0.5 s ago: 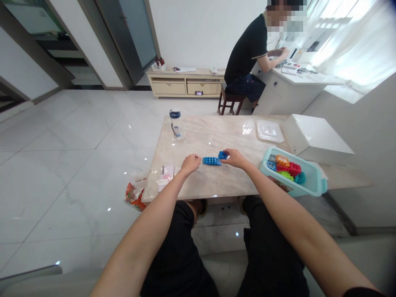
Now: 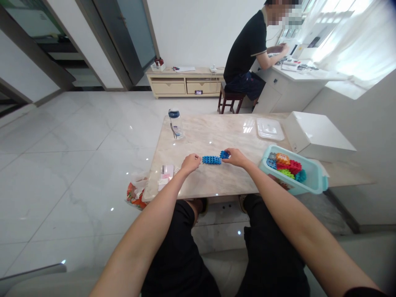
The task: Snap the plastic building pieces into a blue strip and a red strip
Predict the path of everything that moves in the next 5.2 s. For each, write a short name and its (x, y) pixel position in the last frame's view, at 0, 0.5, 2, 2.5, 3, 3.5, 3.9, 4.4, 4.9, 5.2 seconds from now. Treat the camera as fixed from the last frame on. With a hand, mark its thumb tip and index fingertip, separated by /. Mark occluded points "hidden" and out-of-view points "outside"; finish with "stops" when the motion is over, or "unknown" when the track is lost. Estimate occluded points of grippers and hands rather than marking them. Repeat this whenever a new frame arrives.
small stack of blue building pieces: (225, 154) (221, 156) (222, 161) (223, 160) (228, 159) (234, 157) hidden hidden hidden hidden
blue gear-shaped building pieces: (272, 163) (272, 163) (272, 163) (272, 163) (272, 163) (275, 159) (274, 156) (291, 152) (237, 151) (224, 152)
left hand: (200, 159)/(200, 162) (199, 160)/(200, 161) (197, 162)/(198, 165) (211, 156)/(212, 159) (248, 147)/(247, 147) (263, 151)/(263, 151) (253, 150)/(253, 150) (242, 153)/(243, 151) (239, 160)/(237, 144) (226, 159)/(226, 148)
right hand: (223, 160)/(223, 153) (221, 161)/(221, 156) (219, 166)/(223, 159) (225, 158)/(223, 156) (281, 154)/(273, 151) (277, 163)/(273, 158) (277, 163)/(271, 160) (296, 155)/(293, 152) (241, 152)/(239, 151) (227, 152)/(225, 153)

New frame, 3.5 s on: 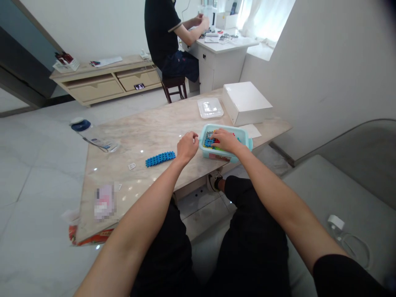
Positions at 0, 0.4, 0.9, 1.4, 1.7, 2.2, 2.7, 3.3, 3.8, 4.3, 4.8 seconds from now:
blue gear-shaped building pieces: (210, 142) (209, 140) (217, 131) (168, 149) (157, 154) (151, 156) (151, 156) (172, 157) (172, 155) (175, 153) (177, 155)
left hand: (196, 138)/(198, 138) (187, 141)/(189, 140) (180, 147)/(182, 144) (175, 156)/(168, 141) (163, 160)/(159, 148) (162, 161)/(157, 151) (160, 162)/(156, 150) (155, 166)/(155, 157) (156, 168)/(159, 159) stops
right hand: (213, 144)/(211, 141) (215, 144)/(210, 143) (223, 133)/(223, 130) (174, 148)/(174, 146) (161, 153)/(161, 154) (153, 155)/(157, 158) (151, 158)/(153, 159) (178, 160)/(172, 153) (175, 161)/(173, 153) (174, 161)/(174, 151) (179, 161)/(176, 150)

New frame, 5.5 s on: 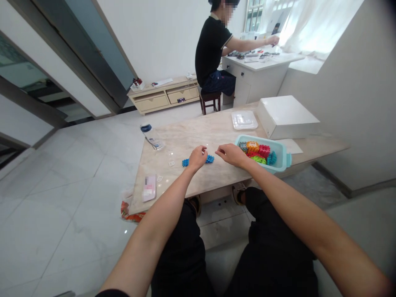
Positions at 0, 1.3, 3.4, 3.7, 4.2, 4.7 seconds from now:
red building pieces: (264, 151) (261, 148) hidden (266, 142) (210, 149) (203, 153)
left hand: (205, 152)/(206, 149) (210, 151)/(212, 148) (201, 155)/(202, 154) (197, 155)/(199, 153) (215, 161)/(209, 139) (213, 159)/(209, 147)
right hand: (214, 153)/(217, 156) (262, 151)/(262, 148) unknown

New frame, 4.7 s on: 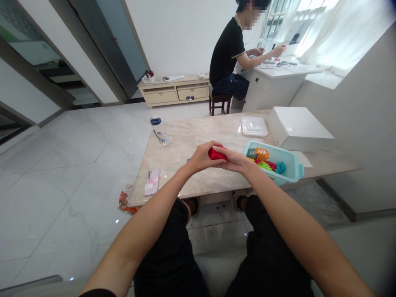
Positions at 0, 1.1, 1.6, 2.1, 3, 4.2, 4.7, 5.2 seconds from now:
red building pieces: (217, 153) (216, 152) (216, 153) (216, 153) (239, 152) (192, 171) (187, 172) (187, 171)
left hand: (226, 161)/(223, 148) (226, 161)/(221, 142) (228, 163)/(222, 146) (226, 162)/(221, 147) (219, 147)/(215, 144) (183, 150)/(184, 146) (174, 159)/(176, 156) (175, 158)/(177, 155)
right hand: (212, 148)/(211, 149) (212, 148)/(211, 148) (212, 150)/(212, 149) (214, 147)/(211, 148) (228, 160)/(231, 154) (192, 177)/(191, 168) (187, 178)/(187, 170) (188, 176)/(188, 166)

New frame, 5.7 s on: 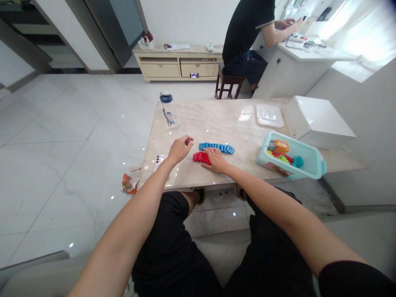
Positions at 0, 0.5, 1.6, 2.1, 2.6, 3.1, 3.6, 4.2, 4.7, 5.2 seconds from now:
red building pieces: (202, 158) (208, 158) (214, 161) stops
left hand: (191, 143)/(194, 141) (201, 157)/(202, 145) (212, 166)/(212, 153) (209, 162)/(203, 149) (210, 162)/(205, 149) (202, 131)/(191, 124) (224, 170)/(217, 156) (238, 263)/(225, 232) (205, 247)/(197, 221) (218, 236)/(213, 218)
right hand: (202, 164)/(203, 149) (210, 165)/(214, 149) (217, 169)/(216, 155) (218, 169)/(215, 155) (217, 167)/(214, 155) (227, 148)/(226, 146) (250, 158)/(249, 162) (256, 164)/(254, 170) (278, 206)/(271, 207) (271, 233)/(259, 229)

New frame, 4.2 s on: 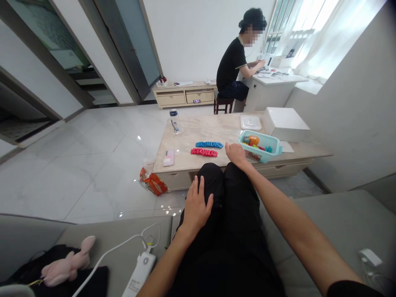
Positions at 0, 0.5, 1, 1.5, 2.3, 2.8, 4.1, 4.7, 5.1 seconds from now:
left hand: (211, 193)/(203, 176) (192, 188)/(188, 173) (201, 183)/(198, 173) (198, 192)/(198, 182) (185, 207)/(184, 227) (176, 186)/(177, 204) (187, 176)/(185, 196) (181, 179)/(177, 196) (167, 188)/(162, 200)
right hand: (227, 144)/(229, 151) (237, 163)/(236, 168) (239, 188)/(231, 186) (234, 182)/(224, 181) unknown

